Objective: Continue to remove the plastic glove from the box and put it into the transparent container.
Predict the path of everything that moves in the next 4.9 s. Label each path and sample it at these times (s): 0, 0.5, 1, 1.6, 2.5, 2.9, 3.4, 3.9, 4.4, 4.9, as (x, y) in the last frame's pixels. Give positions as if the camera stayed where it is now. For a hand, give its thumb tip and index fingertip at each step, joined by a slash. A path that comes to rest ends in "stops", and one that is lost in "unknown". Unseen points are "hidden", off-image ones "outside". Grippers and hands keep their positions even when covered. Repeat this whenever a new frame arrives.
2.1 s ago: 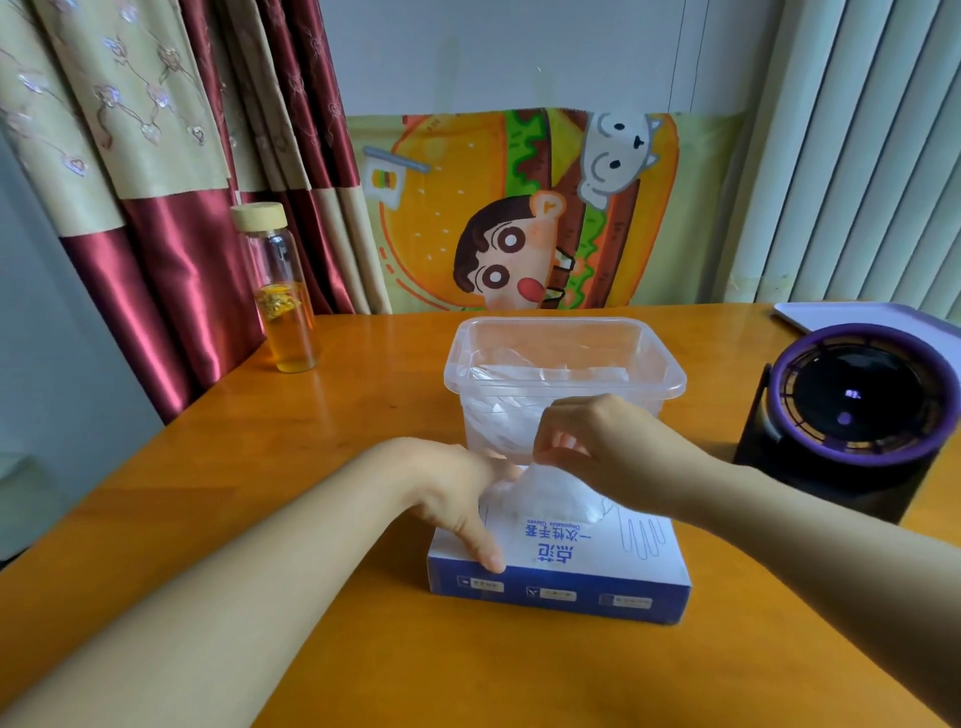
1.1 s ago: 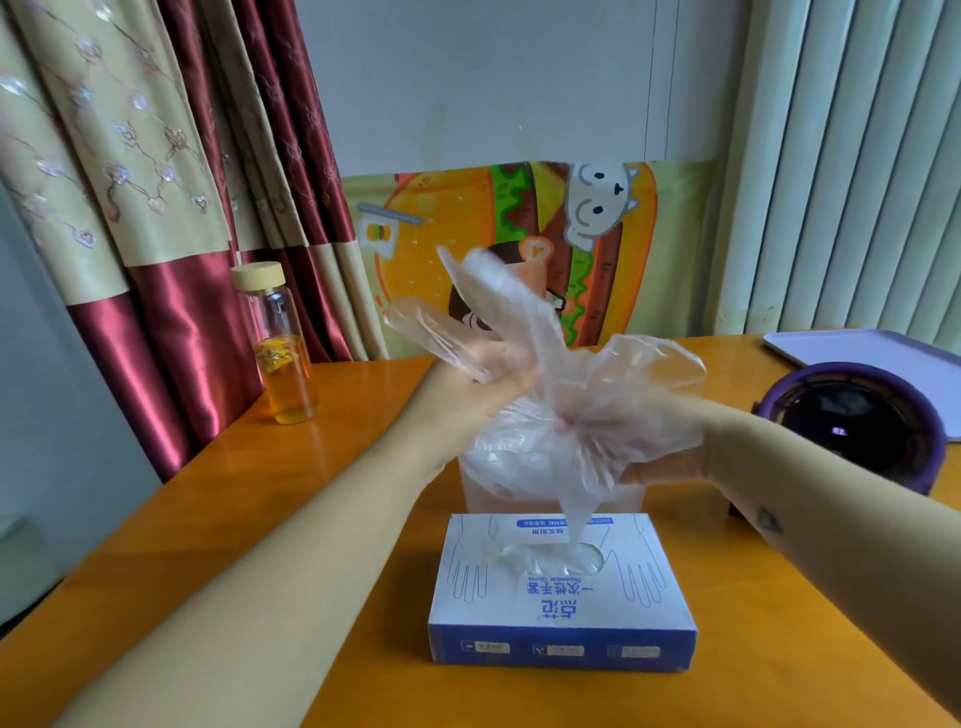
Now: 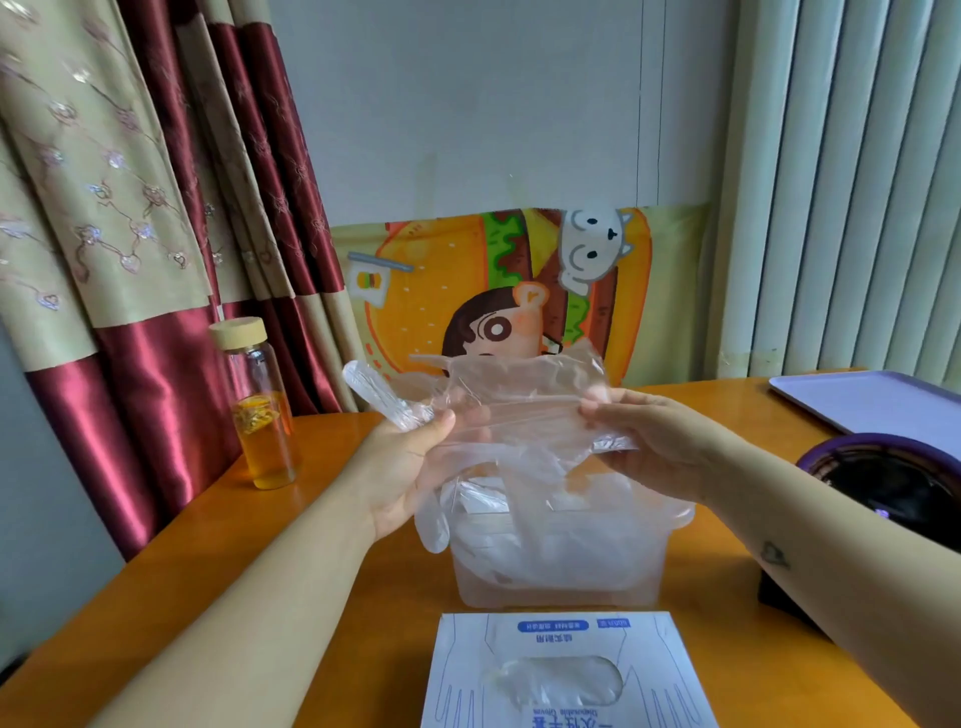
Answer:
clear plastic glove: (518, 435) (515, 433) (531, 439) (550, 496) (561, 512) (551, 527) (551, 527) (551, 527) (551, 527) hidden
clear plastic glove: hidden hidden hidden hidden hidden hidden hidden (520, 688) (577, 556) (578, 536)
left hand: (455, 417)/(471, 397) (469, 416)/(489, 397) (475, 418)/(490, 393) (548, 487)/(530, 458) (525, 525)/(511, 505) (531, 550)/(547, 522) outside/(534, 608) outside/(528, 632) outside/(536, 612) (533, 496)/(430, 355)
right hand: (579, 410)/(570, 403) (587, 398)/(587, 348) (574, 412)/(575, 361) (592, 508)/(577, 434) (596, 505)/(597, 450) (567, 626)/(535, 613) (545, 686)/(522, 683) (488, 634)/(481, 620) (585, 436)/(589, 457) (581, 492)/(562, 509)

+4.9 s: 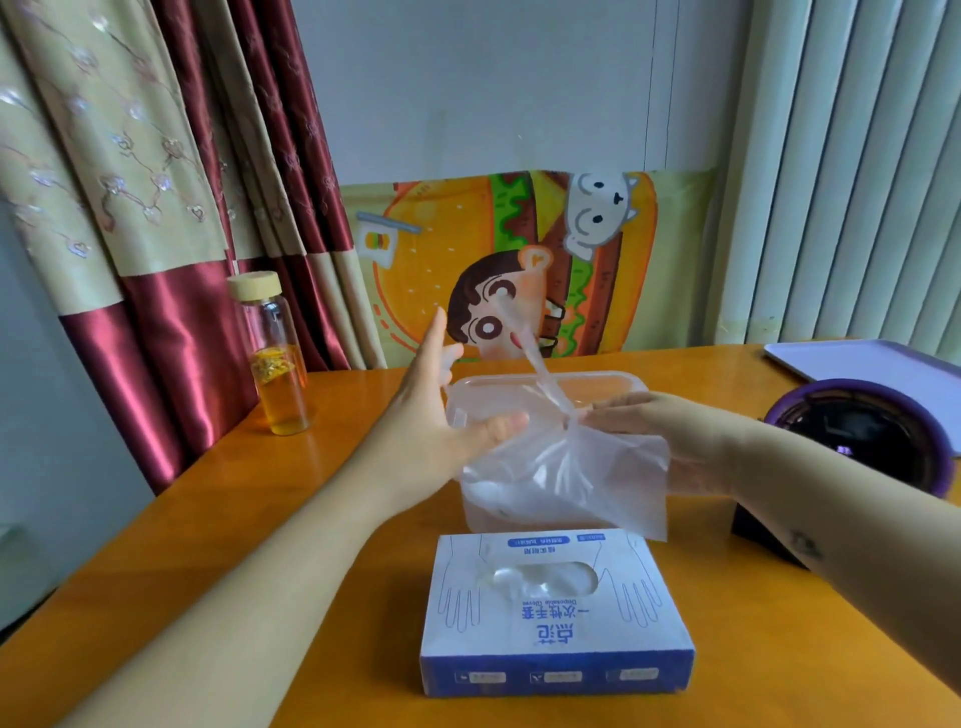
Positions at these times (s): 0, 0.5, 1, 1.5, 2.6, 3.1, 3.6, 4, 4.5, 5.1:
clear plastic glove: (568, 450) (539, 441) (544, 417) (573, 432) (524, 433) (524, 433) (524, 433) (524, 433) hidden hidden
clear plastic glove: hidden hidden hidden hidden hidden hidden (523, 575) (565, 494) (580, 445) (532, 399)
left hand: (529, 413)/(441, 295) (511, 392)/(513, 411) (516, 401)/(513, 414) (573, 420)/(562, 425) (516, 404)/(522, 409) (511, 648)/(536, 536) (515, 641)/(528, 545) (520, 649)/(537, 553) (542, 418)/(483, 343) (501, 357)/(505, 380)
right hand: (573, 419)/(555, 433) (613, 357)/(601, 375) (587, 396)/(567, 392) (603, 409)/(588, 382) (538, 451)/(526, 445) (533, 585)/(504, 579) (497, 547)/(491, 540) (553, 422)/(545, 431) (590, 381)/(563, 398) (614, 289)/(609, 347)

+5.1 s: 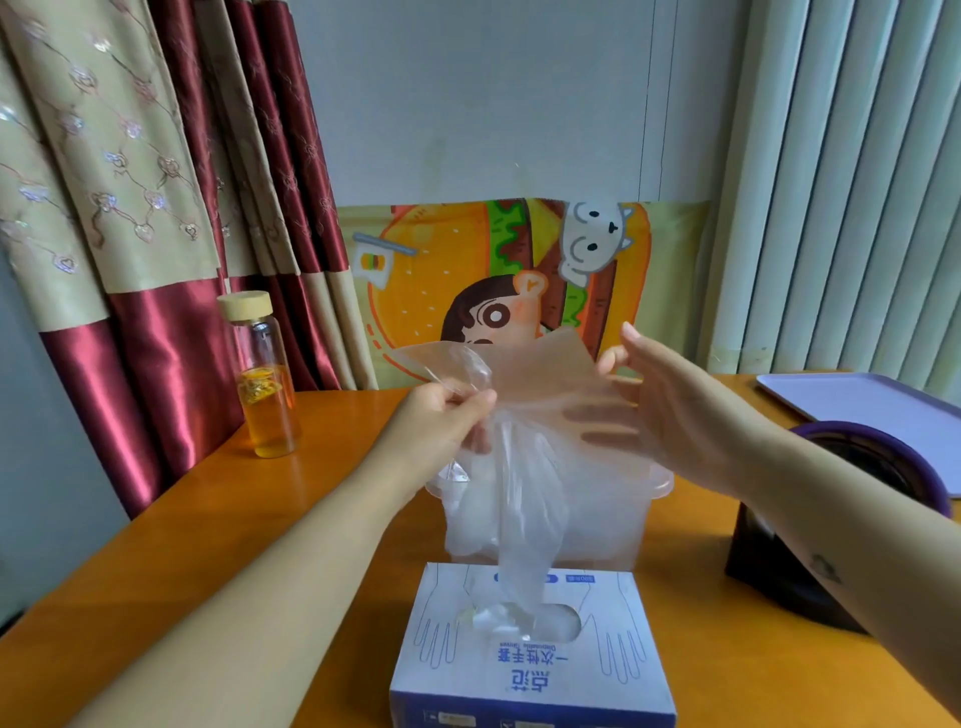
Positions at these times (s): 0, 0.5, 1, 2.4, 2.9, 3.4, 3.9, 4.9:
clear plastic glove: (522, 435) (490, 462) (547, 462) (536, 467) (536, 467) (536, 467) hidden hidden
clear plastic glove: hidden hidden hidden hidden hidden (542, 542) (541, 460) (537, 442)
left hand: (491, 391)/(495, 414) (429, 411)/(420, 414) (536, 463)/(527, 444) (482, 614)/(498, 563) (470, 682)/(501, 566) (468, 694)/(503, 579) (490, 464)/(478, 425) (517, 415)/(491, 401)
right hand: (608, 330)/(602, 388) (528, 415)/(508, 386) (576, 458)/(576, 425) (541, 623)/(480, 595) (509, 619)/(491, 615) (525, 464)/(522, 465) (573, 414)/(553, 430) (602, 437)/(573, 415)

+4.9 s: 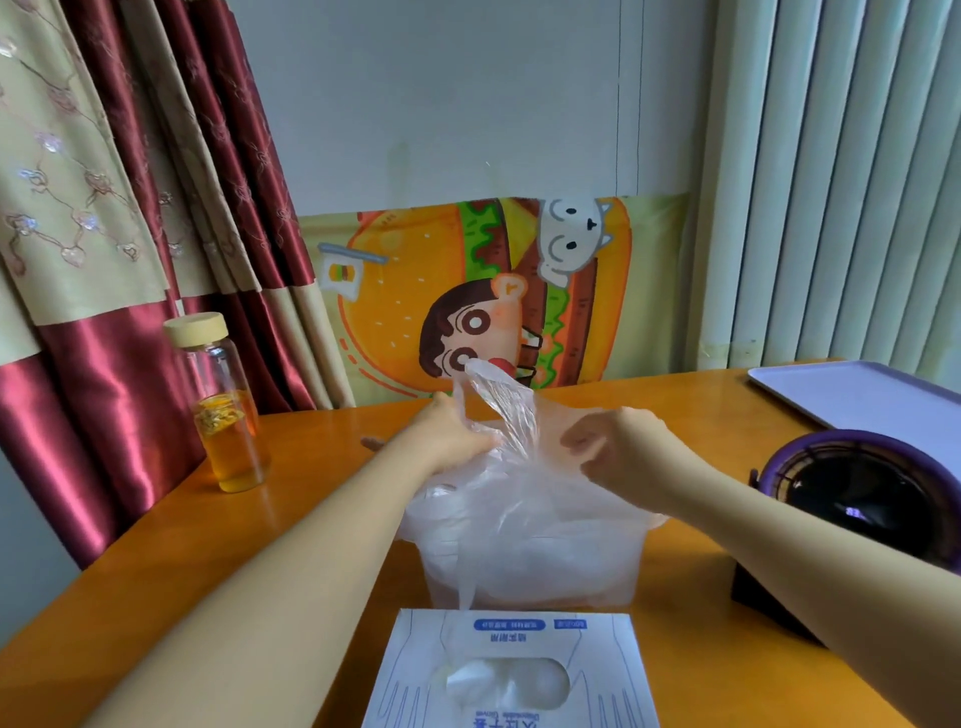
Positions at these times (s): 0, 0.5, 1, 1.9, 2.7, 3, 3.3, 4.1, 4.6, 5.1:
clear plastic glove: (518, 465) (549, 484) (535, 499) (514, 502) (514, 502) hidden hidden hidden hidden hidden
clear plastic glove: hidden hidden hidden hidden (509, 594) (503, 514) (513, 499) (510, 465) (529, 484) (526, 500)
left hand: (495, 437)/(467, 421) (546, 508)/(534, 513) (490, 528)/(493, 502) outside/(477, 602) outside/(482, 618) (478, 668)/(477, 571) (487, 465)/(453, 415) (472, 425)/(471, 394) (523, 424)/(532, 409) (491, 513)/(488, 492)
right hand: (588, 458)/(556, 435) (597, 490)/(579, 453) (589, 509)/(585, 475) (507, 679)/(449, 651) (510, 490)/(508, 503) (559, 428)/(538, 448) (546, 484)/(517, 491) (553, 454)/(550, 412) (584, 475)/(567, 460) (592, 508)/(583, 490)

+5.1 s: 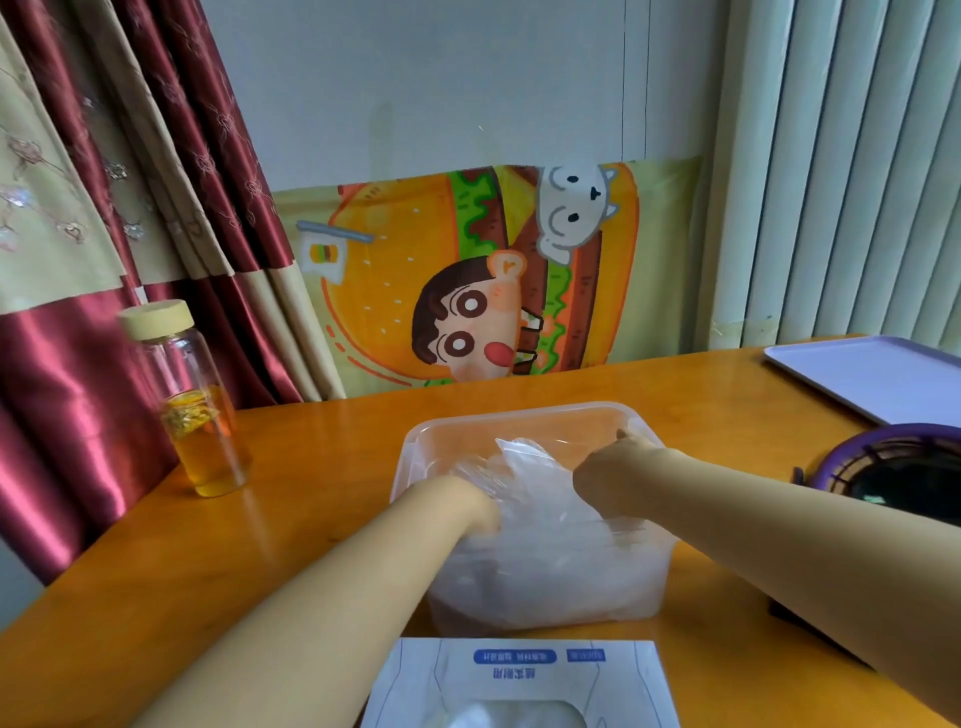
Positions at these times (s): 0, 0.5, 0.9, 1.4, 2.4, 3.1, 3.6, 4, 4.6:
clear plastic glove: hidden hidden hidden hidden (518, 530) (494, 506) (544, 475) (530, 496) (512, 491)
left hand: (493, 519)/(490, 493) (492, 475)/(484, 464) (460, 594)/(462, 584) outside/(472, 646) (506, 548)/(462, 405) (515, 417)/(486, 445) (541, 498)/(538, 473) (452, 512)/(489, 502) (444, 459)/(455, 453)
right hand: (607, 511)/(595, 489) (544, 477)/(531, 449) outside/(462, 701) (495, 724)/(482, 715) (542, 460)/(525, 485) (544, 467)/(518, 431) (592, 475)/(576, 447) (591, 513)/(592, 472) (596, 519)/(587, 475)

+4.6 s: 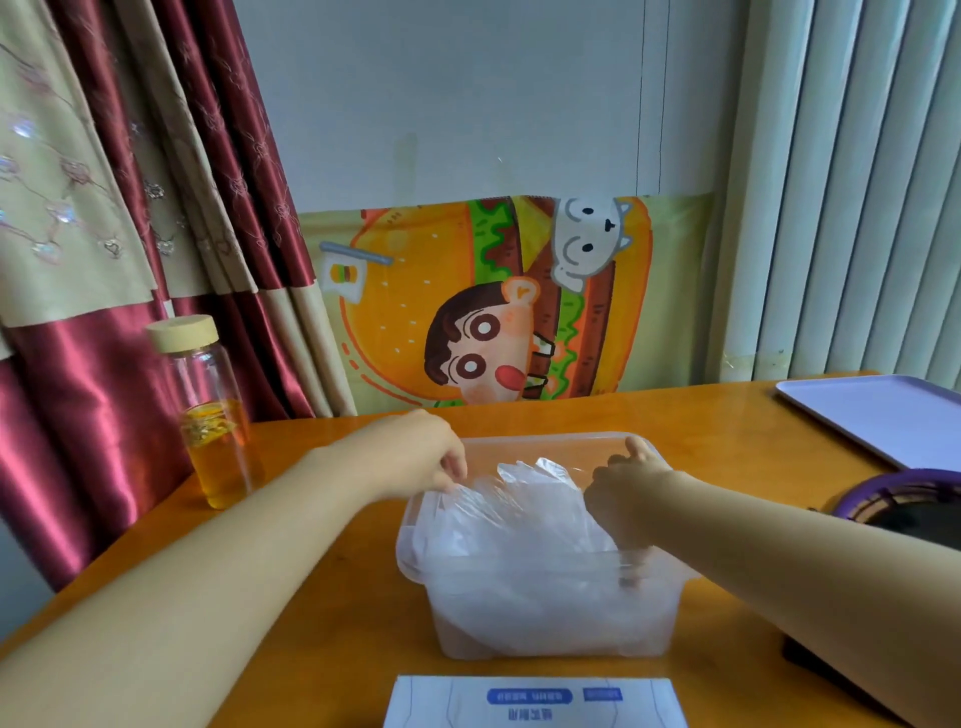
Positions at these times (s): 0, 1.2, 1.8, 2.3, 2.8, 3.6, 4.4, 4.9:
clear plastic glove: (522, 518) (526, 548) (526, 548) hidden hidden hidden hidden hidden
clear plastic glove: hidden outside (542, 706) (553, 532) (498, 511) (516, 483) (538, 507) (535, 524)
left hand: (458, 482)/(469, 476) outside/(503, 695) unknown
right hand: (607, 550)/(599, 505) outside (515, 578)/(513, 586) (572, 460)/(562, 494) (604, 426)/(567, 459) (585, 463)/(575, 446) (597, 546)/(598, 478) (570, 604)/(583, 536)

